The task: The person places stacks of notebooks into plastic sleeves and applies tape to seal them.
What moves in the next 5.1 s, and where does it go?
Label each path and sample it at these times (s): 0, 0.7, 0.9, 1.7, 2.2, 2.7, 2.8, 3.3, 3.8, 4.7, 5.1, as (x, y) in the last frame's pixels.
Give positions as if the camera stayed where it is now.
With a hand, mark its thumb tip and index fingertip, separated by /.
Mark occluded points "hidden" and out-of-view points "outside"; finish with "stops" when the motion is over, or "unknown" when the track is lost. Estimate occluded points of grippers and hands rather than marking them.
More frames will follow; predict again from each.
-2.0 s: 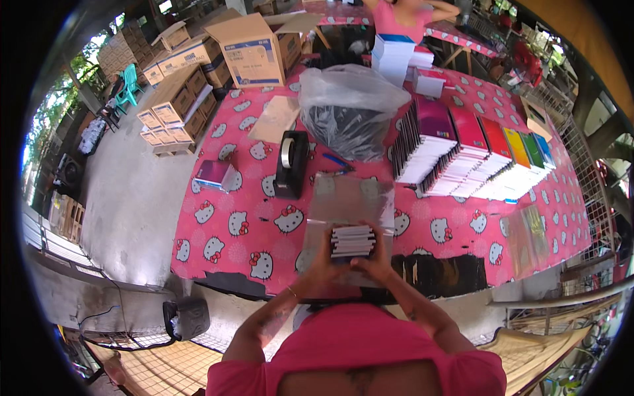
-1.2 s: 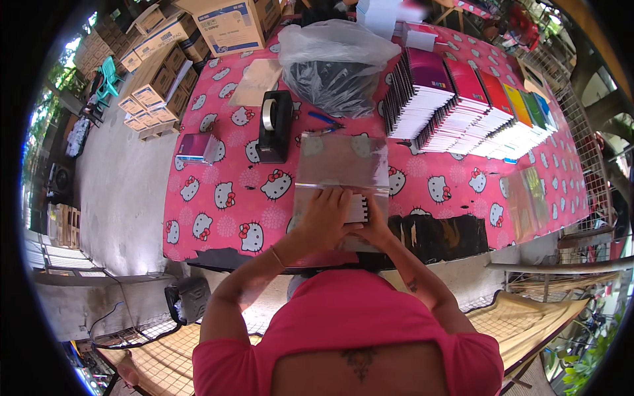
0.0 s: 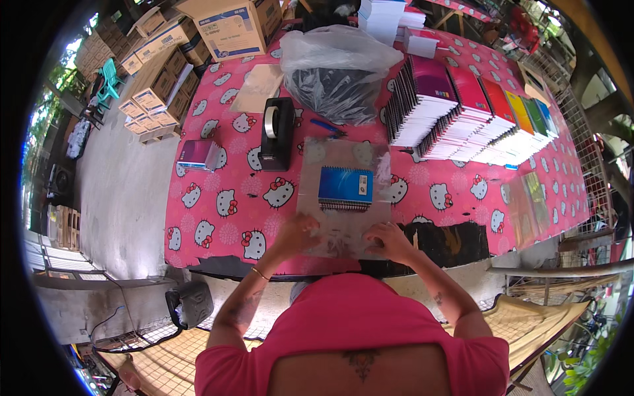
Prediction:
clear plastic sleeve: (344, 210) (344, 208) (346, 208) (347, 180) (353, 169) (357, 171) (355, 173) (350, 178) (354, 177) (341, 189) (340, 188)
left hand: (318, 231)/(316, 227) (315, 237)/(317, 233) (316, 240)/(319, 236) (300, 184)/(302, 182) (345, 151)/(344, 147) (346, 147)/(347, 140) (346, 151)/(345, 147) (348, 192)/(350, 188) (341, 191)/(345, 185) (255, 163)/(248, 153) (265, 169)/(268, 171)
right hand: (371, 246)/(367, 237) (364, 237)/(362, 234) (365, 237)/(363, 231) (334, 227)/(333, 204) (334, 223)/(333, 200) (337, 222)/(334, 200) (337, 221)/(334, 199) (337, 219)/(338, 201) (340, 214)/(341, 188) (353, 208)/(352, 189) (354, 210)/(354, 191)

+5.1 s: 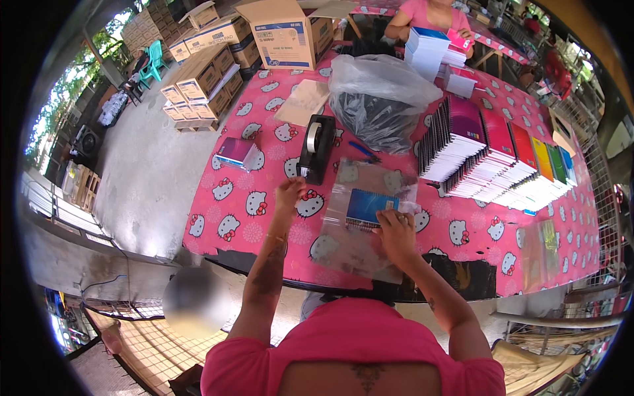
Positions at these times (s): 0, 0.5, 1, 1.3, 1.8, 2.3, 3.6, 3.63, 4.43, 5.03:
left hand: (300, 179)/(303, 182) (376, 204)/(364, 204) (384, 232)/(386, 219) (352, 208)/(353, 193) (304, 168)/(307, 167) (352, 196)/(361, 186) (371, 196)/(378, 187) (371, 198)/(377, 188) (357, 178)/(349, 161) (295, 174)/(295, 175)
right hand: (377, 232)/(380, 214) (376, 232)/(381, 216) (377, 194)/(378, 190) (408, 169)/(398, 184) (376, 204)/(376, 187) (361, 212)/(364, 195) (388, 202)/(384, 180) (388, 205)/(384, 183) (388, 202)/(398, 183) (385, 202)/(394, 187)

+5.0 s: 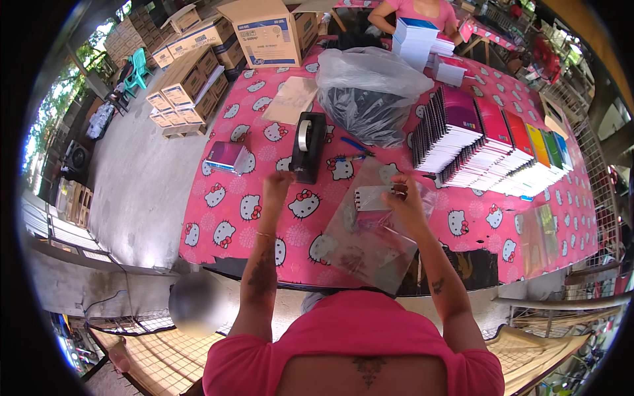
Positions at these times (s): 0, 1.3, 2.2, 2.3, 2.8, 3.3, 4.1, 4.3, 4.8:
stack of small spiral notebooks: (373, 205) (388, 198) (385, 212) (384, 214) (386, 213) (387, 216) (384, 220) (383, 215) (369, 213)
clear plastic sleeve: (373, 205) (388, 198) (385, 210) (384, 212) (388, 210) (387, 214) (384, 218) (383, 213) (369, 213)
left hand: (290, 174)/(291, 175) (372, 208)/(357, 191) (334, 192)/(343, 182) (358, 203)/(369, 192) (363, 199)/(372, 196) (388, 202)/(396, 182) (372, 222)/(380, 204) (374, 213)/(377, 199) (303, 163)/(295, 156)
right hand: (384, 198)/(392, 182) (395, 213)/(388, 203) (369, 224)/(372, 205) (367, 221)/(370, 202) (424, 193)/(420, 177) (384, 236)/(381, 212) (387, 221)/(387, 198) (385, 216)/(392, 196) (385, 204)/(392, 190)

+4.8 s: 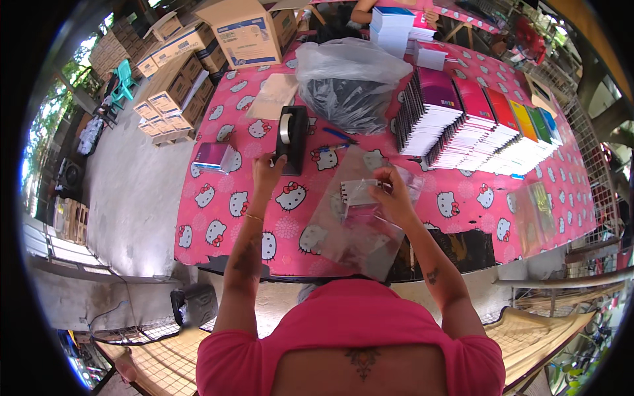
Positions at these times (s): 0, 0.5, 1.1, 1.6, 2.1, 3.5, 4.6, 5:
stack of small spiral notebooks: (361, 198) (372, 196) (368, 194) (358, 190) (220, 143) stops
clear plastic sleeve: (361, 198) (372, 196) (368, 194) (358, 190) (220, 143) stops
black tape dispenser: (290, 140) (290, 140) (290, 140) (290, 140) (290, 140) (293, 138) (303, 144) (390, 155)
left hand: (296, 154)/(287, 148) (289, 159)/(289, 157) (367, 174)/(367, 169) (341, 207)/(325, 182) (210, 141)/(216, 153) (306, 168)/(286, 159) (307, 163)/(279, 159) (552, 167)/(560, 147)
right hand: (377, 190)/(383, 176) (382, 189)/(388, 176) (380, 186)/(384, 173) (402, 190)/(393, 171) (384, 182)/(389, 167) (393, 195)/(411, 175) (541, 182)/(554, 169) (566, 166)/(568, 158)

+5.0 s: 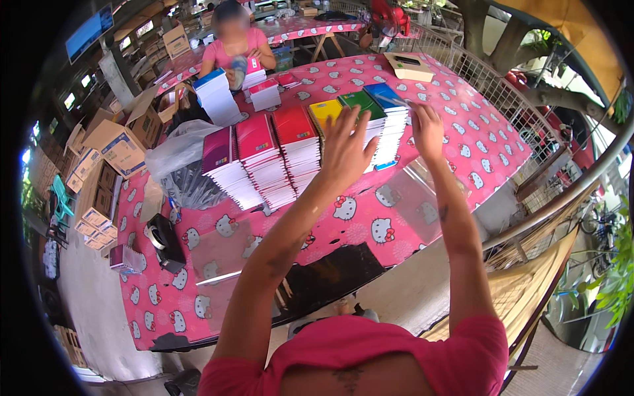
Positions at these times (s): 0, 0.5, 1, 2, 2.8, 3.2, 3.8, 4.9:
stack of small spiral notebooks: hidden (349, 237) (349, 237) (349, 237) (349, 237) (352, 231) (346, 236) (293, 256)
left hand: (372, 138)/(365, 112) (367, 187)/(362, 181) (294, 142)/(292, 129) (268, 188)/(265, 171) (345, 107)/(345, 98) (342, 262)/(347, 251) (201, 184)/(199, 173) (293, 279)/(284, 255)
right hand: (412, 120)/(409, 109) (390, 192)/(390, 182) (351, 208)/(341, 197) (332, 202)/(312, 190) (421, 132)/(419, 122) (370, 212)/(366, 208) (287, 180)/(272, 172) (293, 234)/(288, 241)

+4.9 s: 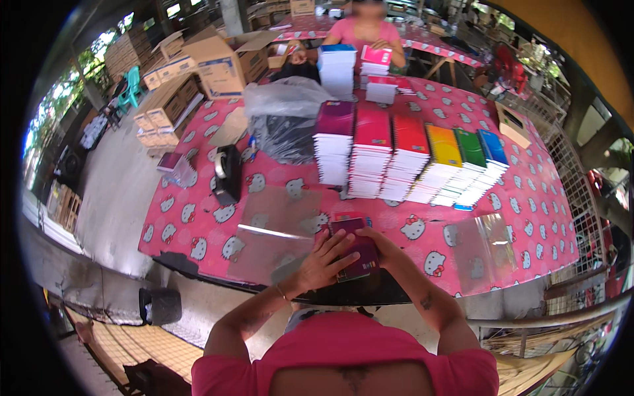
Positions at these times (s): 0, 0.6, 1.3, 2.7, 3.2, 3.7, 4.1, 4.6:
stack of small spiral notebooks: (354, 247) (280, 230) (277, 232) stops
left hand: (341, 268)/(351, 243) (286, 251)/(273, 220) (283, 249)/(269, 203) (264, 214)/(261, 220) (252, 265)/(253, 262) (253, 266)/(255, 263) (257, 261)/(259, 258) (253, 268)/(255, 268)
right hand: (363, 228)/(352, 232) (276, 244)/(297, 208) (279, 250)/(294, 220) (302, 227)/(302, 232) (299, 274)/(297, 270) (297, 271)/(295, 267) (295, 268)/(295, 263) (298, 273)/(299, 269)

